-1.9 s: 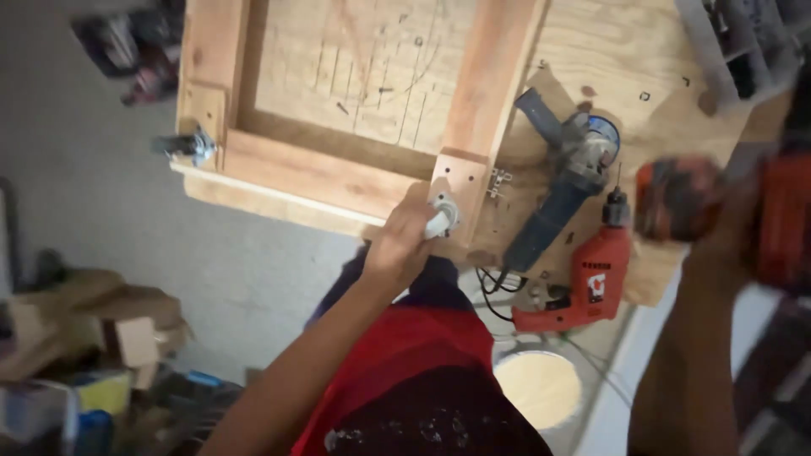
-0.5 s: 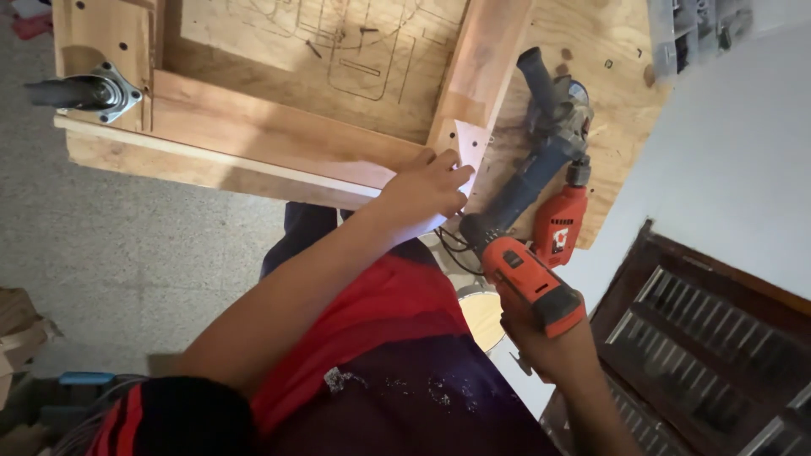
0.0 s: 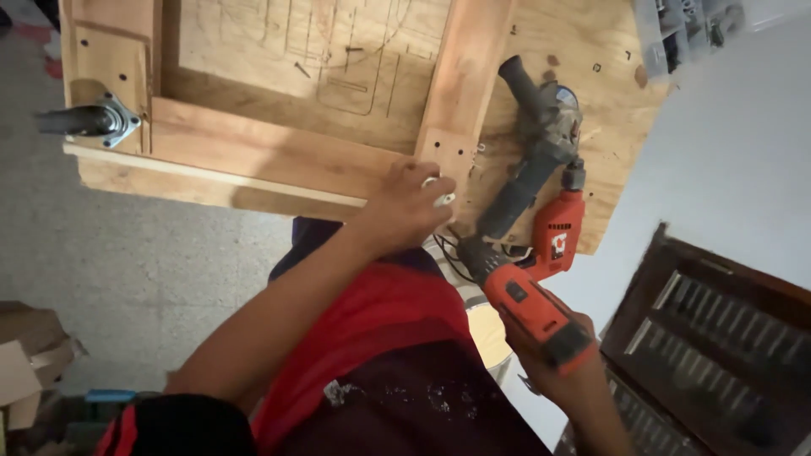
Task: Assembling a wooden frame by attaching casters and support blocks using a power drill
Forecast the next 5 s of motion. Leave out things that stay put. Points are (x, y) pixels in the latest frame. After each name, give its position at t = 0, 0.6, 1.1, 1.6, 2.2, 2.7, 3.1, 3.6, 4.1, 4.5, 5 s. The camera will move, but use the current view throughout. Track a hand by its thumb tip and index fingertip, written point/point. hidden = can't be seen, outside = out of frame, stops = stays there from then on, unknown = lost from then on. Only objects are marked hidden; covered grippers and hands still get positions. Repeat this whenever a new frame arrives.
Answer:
orange cordless drill: (530, 310) (542, 245) (554, 237) (529, 238) (518, 214) (499, 204) (492, 192) (531, 197) (534, 195) (535, 200) (547, 225)
white swivel caster: (438, 191) (432, 180) (429, 174) (429, 182) (429, 182) (434, 191) (434, 191) (415, 197) stops
left hand: (444, 203)/(439, 211) (453, 205)/(454, 214) (451, 202)/(457, 195) (388, 170)/(393, 162) (314, 71)/(330, 59) (442, 214)/(427, 199) (443, 217)/(427, 203) (408, 171)/(418, 121) (405, 144)/(419, 134) (406, 160)/(416, 147) (424, 178)/(442, 154)
right hand: (507, 316)/(519, 316) (522, 261)/(540, 281) (527, 263)/(544, 285) (504, 254)/(515, 271) (491, 225)/(499, 263) (489, 227)/(486, 221) (475, 219)/(457, 202) (521, 238)/(520, 227) (520, 233)/(525, 224) (515, 232)/(520, 227) (533, 275)/(540, 270)

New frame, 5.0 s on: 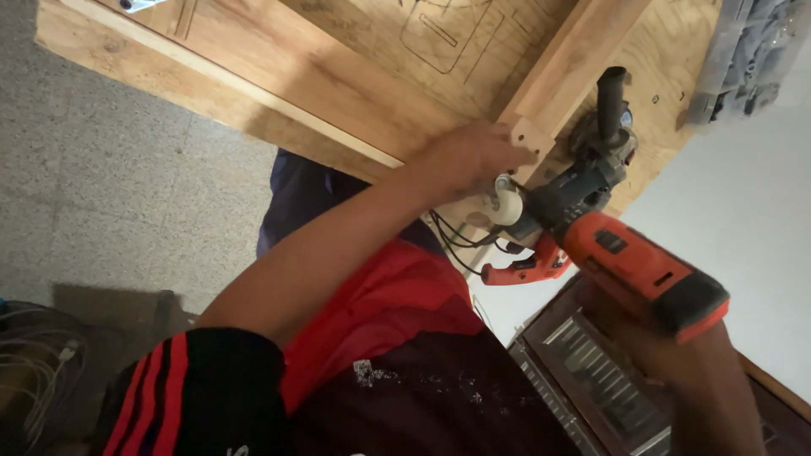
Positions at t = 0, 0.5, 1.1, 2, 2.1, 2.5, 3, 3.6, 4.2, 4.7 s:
orange cordless drill: (631, 269) (621, 285) (572, 254) (588, 237) (591, 236) (599, 233) (611, 234) (618, 233) (680, 326) (712, 403)
left hand: (499, 177)/(528, 158) (499, 178)/(502, 180) (547, 126)/(525, 125) (480, 12)/(497, 21) (485, 64)/(490, 62) (487, 199)/(513, 143) (485, 200)/(533, 132) (480, 192)/(530, 143) (526, 145)/(543, 140) (470, 68)/(476, 69)
right hand: (601, 311)/(611, 309) (598, 336)/(597, 298) (562, 281)/(559, 261) (570, 281)/(569, 273) (573, 280)/(573, 270) (582, 274)/(582, 275) (588, 271)/(591, 276) (592, 277)/(590, 278) (609, 319)/(620, 331) (629, 389)/(610, 375)

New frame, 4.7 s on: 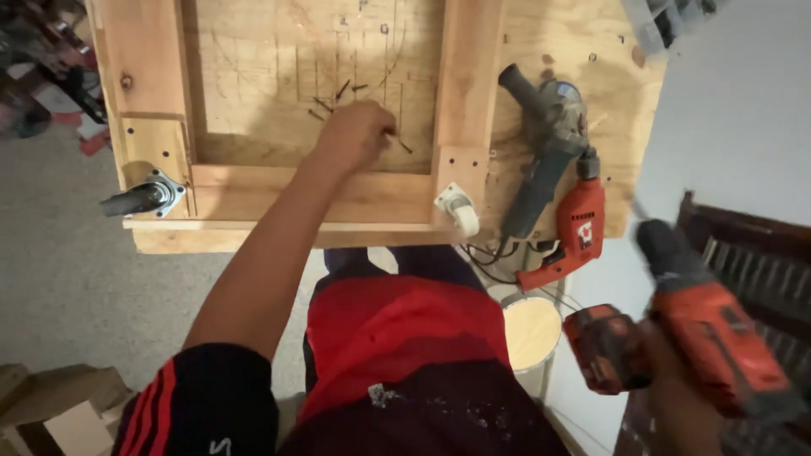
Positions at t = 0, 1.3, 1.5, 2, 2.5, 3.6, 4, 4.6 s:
orange cordless drill: (703, 336) (694, 149) (698, 146) (732, 174) (732, 174) (611, 197) (574, 193) (540, 200)
white swivel caster: (459, 210) (470, 227) (466, 215) (463, 219) (390, 162) (357, 139) stops
short black screw: (404, 146) (371, 103) stops
left hand: (389, 138)/(394, 136) (466, 230)/(467, 210) (470, 226)/(458, 207) (446, 233)/(459, 206) (406, 185)/(395, 163) (447, 165)/(436, 163) stops
right hand: (641, 350)/(626, 343) (654, 144)/(670, 144) (635, 161)/(676, 163) (518, 239)/(526, 226) (573, 241)/(590, 220) (577, 215)/(583, 221) (553, 211)/(573, 219) (538, 220)/(526, 214)

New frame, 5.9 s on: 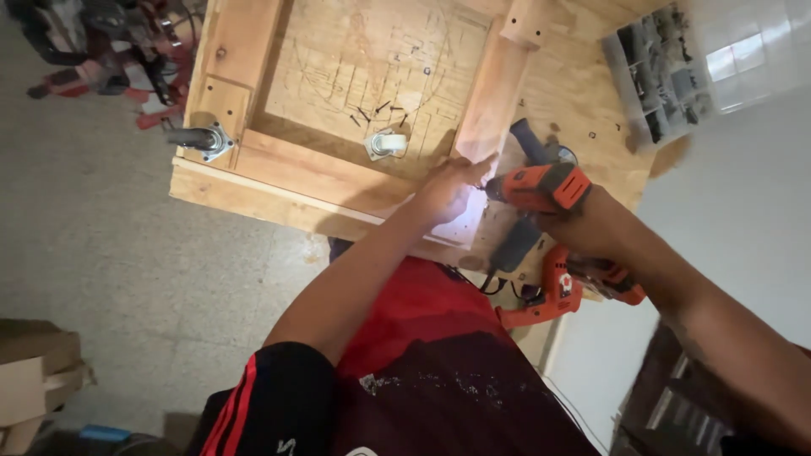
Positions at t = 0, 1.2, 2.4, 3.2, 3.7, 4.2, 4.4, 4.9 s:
orange cordless drill: (545, 193) (585, 206) (520, 203) (514, 201) (516, 200) (520, 201) (528, 205) (637, 235)
long black screw: (479, 187) hidden hidden (420, 151) stops
left hand: (465, 187)/(494, 153) (485, 200)/(473, 203) (443, 150)/(439, 150) (454, 187)/(458, 174) (451, 186)/(454, 175) (456, 193)/(479, 160) (458, 190)/(485, 165) (451, 193)/(457, 193)
right hand: (519, 215)/(517, 192) (551, 239)/(547, 211) (507, 247)/(503, 217) (509, 237)/(506, 214) (509, 238)/(506, 221) (516, 245)/(514, 232) (520, 256)/(520, 244) (599, 246)/(595, 248)

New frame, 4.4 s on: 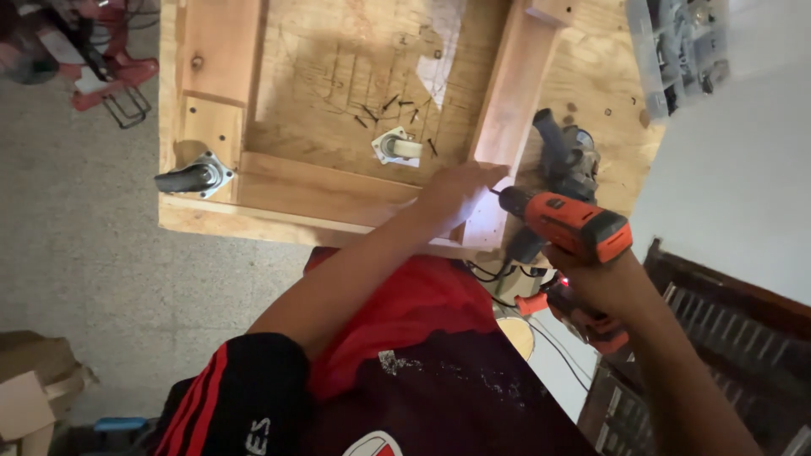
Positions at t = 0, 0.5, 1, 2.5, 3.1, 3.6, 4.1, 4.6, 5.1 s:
orange cordless drill: (573, 228) (714, 268) (768, 195) (730, 198) (730, 198) (730, 198) (730, 198) (730, 198) (708, 193)
left hand: (478, 189)/(509, 164) (474, 197)/(481, 196) (482, 194)/(489, 186) (479, 253)/(523, 198) (481, 257)/(504, 189) (467, 253)/(492, 191) (477, 252)/(501, 194) (478, 257)/(489, 196) (476, 260)/(488, 197)
right hand: (559, 274)/(557, 258) (644, 266)/(636, 264) (716, 178)/(707, 189) (499, 250)/(508, 234) (501, 248)/(509, 235) (498, 248)/(507, 236) (499, 249)/(506, 234) (646, 219)/(678, 221) (688, 166)/(690, 174)

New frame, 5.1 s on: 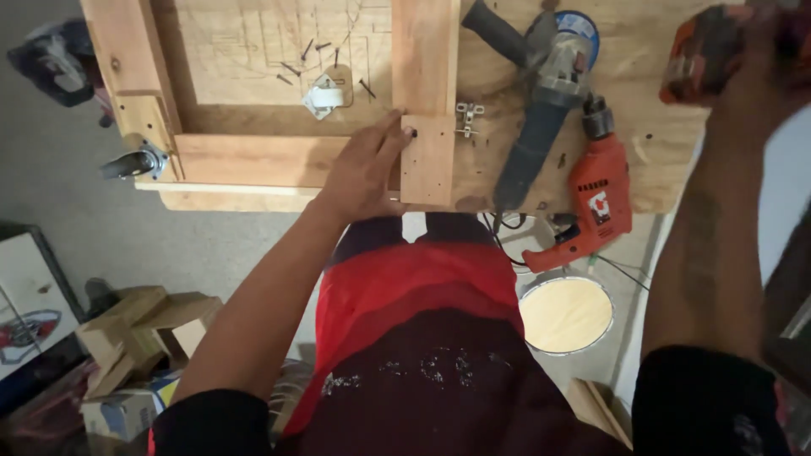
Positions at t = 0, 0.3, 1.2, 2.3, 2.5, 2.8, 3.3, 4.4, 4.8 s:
orange cordless drill: (754, 53) (759, 161) (330, 183) (363, 170) (354, 169) (330, 167) (312, 165) (376, 172) (362, 163)
small wooden support block: (427, 160) (425, 156) (425, 163) (417, 159) (420, 159) (422, 160) (414, 165) (420, 160) (449, 161)
long black screw: (413, 133) (411, 128) (380, 134) (398, 134) (394, 132) (384, 134) (377, 135) (409, 132) (404, 132)
left hand: (418, 210)/(409, 134) (403, 204)/(405, 131) (404, 201)/(407, 131) (407, 212)/(403, 130) (406, 206)/(405, 129) (409, 212)/(411, 128) (414, 174)/(389, 100) (414, 162)/(408, 127) (434, 123)/(429, 131)
right hand: (755, 15)/(779, 26) (704, 160)/(698, 172) (442, 208)/(456, 223) (467, 203)/(469, 204) (460, 203)/(462, 204) (446, 202)/(437, 173) (423, 195)/(434, 200) (471, 208)/(475, 226) (455, 215)/(463, 219)

